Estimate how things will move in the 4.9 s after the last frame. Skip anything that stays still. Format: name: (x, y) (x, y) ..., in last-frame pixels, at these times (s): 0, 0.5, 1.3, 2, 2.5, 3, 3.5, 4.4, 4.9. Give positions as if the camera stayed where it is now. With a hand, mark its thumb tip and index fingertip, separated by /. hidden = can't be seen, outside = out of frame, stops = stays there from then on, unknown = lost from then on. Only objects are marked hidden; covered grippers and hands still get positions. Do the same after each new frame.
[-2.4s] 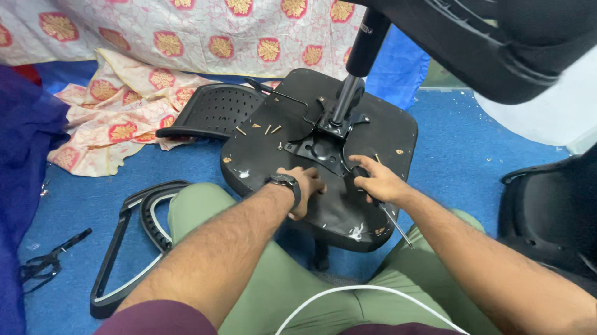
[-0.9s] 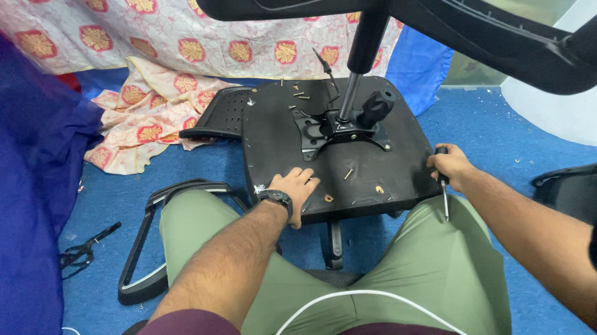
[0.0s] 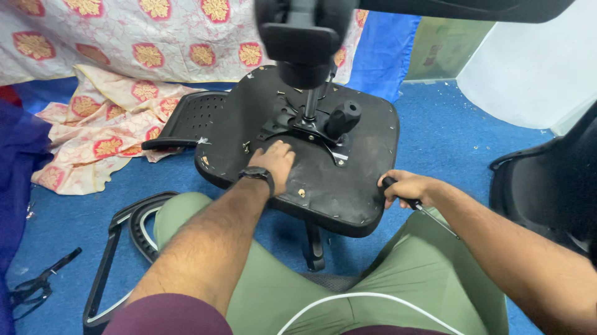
black-handled screwdriver: (413, 203) (369, 174) (353, 134) (353, 135) (353, 138) (344, 134) stops
left hand: (279, 180)/(291, 156) (314, 183)/(321, 162) (326, 149)/(333, 135) (337, 148)/(344, 139) (343, 149)/(346, 140) (350, 146)/(352, 120) (356, 147)/(347, 133) (359, 152)/(346, 130) (357, 151)/(343, 137)
right hand: (389, 198)/(380, 185) (359, 157)/(351, 134) (351, 133)/(364, 107) (350, 136)/(359, 109) (354, 140)/(359, 111) (351, 132)/(361, 110) (347, 133)/(355, 121) (342, 134)/(364, 131) (346, 134)/(363, 129)

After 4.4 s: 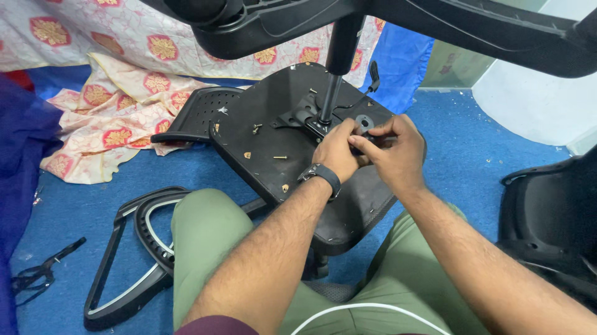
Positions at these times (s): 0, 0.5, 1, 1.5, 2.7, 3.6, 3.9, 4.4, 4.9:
left hand: (369, 157)/(357, 134) (368, 156)/(354, 141) (360, 151)/(360, 124) (363, 150)/(344, 136) (359, 157)/(354, 126) (363, 151)/(351, 136) (366, 153)/(359, 125) (364, 150)/(350, 132) (359, 151)/(346, 134)
right hand: (354, 138)/(377, 136) (358, 138)/(376, 133) (359, 135)/(365, 124) (351, 137)/(372, 128) (360, 131)/(360, 115) (358, 132)/(367, 120) (358, 130)/(367, 118) (353, 132)/(362, 121) (349, 136)/(367, 126)

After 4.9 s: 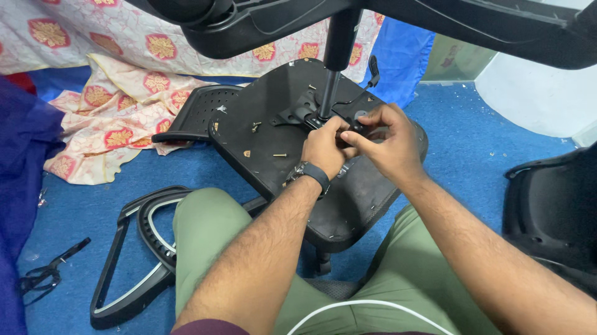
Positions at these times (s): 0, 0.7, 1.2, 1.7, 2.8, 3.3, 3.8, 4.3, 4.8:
right hand: (347, 136)/(365, 126) (358, 131)/(358, 117) (342, 133)/(369, 126) (358, 129)/(368, 117) (356, 135)/(355, 117) (356, 133)/(363, 118) (356, 134)/(365, 120) (350, 131)/(373, 126) (364, 135)/(362, 118)

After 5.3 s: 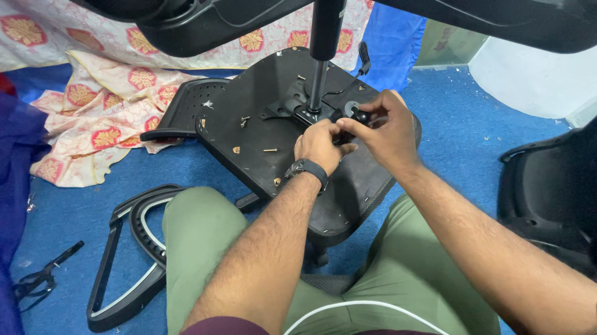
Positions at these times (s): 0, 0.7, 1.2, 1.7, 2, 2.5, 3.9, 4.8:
left hand: (356, 149)/(345, 134) (347, 145)/(340, 128) (354, 154)/(337, 138) (349, 143)/(347, 125) (356, 152)/(343, 136) (350, 143)/(349, 122) (357, 151)/(335, 137) (357, 153)/(331, 139)
right hand: (343, 123)/(368, 116) (353, 123)/(348, 102) (335, 126)/(358, 116) (354, 122)/(344, 99) (345, 124)/(352, 101) (357, 122)/(359, 100) (345, 124)/(357, 106) (341, 123)/(350, 109)

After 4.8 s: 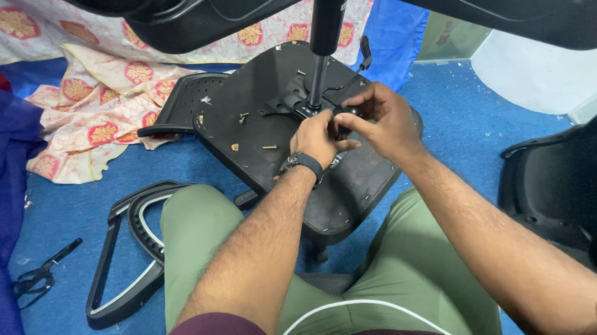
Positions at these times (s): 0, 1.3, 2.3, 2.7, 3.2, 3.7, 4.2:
left hand: (357, 148)/(331, 134) (351, 138)/(356, 113) (352, 140)/(348, 126) (357, 145)/(334, 137) (346, 143)/(339, 125) (356, 150)/(338, 129) (350, 142)/(334, 125)
right hand: (342, 118)/(351, 104) (353, 118)/(356, 103) (351, 121)/(355, 104) (344, 123)/(365, 110) (352, 120)/(344, 99) (349, 126)/(352, 100) (340, 131)/(338, 107)

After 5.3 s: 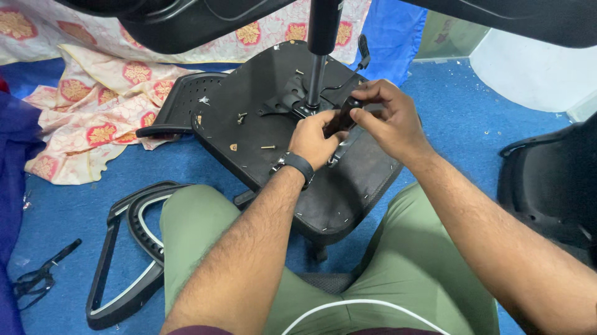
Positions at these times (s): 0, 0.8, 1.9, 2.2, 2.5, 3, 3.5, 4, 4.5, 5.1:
black-handled screwdriver: (339, 123) (339, 124) (340, 125) (339, 125) (340, 124) (340, 123) (338, 125) (337, 124) (366, 121) (377, 122)
left hand: (349, 133)/(346, 113) (352, 141)/(333, 125) (353, 144)/(332, 132) (349, 133)/(347, 115) (349, 141)/(340, 128) (349, 141)/(339, 125) (349, 138)/(342, 123) (349, 146)/(330, 130) (331, 158)/(326, 144) (334, 164)/(339, 156)
right hand: (353, 113)/(356, 97) (339, 124)/(350, 108) (340, 125)/(347, 106) (351, 111)/(354, 97) (344, 119)/(350, 104) (346, 124)/(352, 106) (349, 119)/(351, 102) (338, 126)/(346, 102) (370, 112)/(380, 84) (382, 111)/(391, 86)

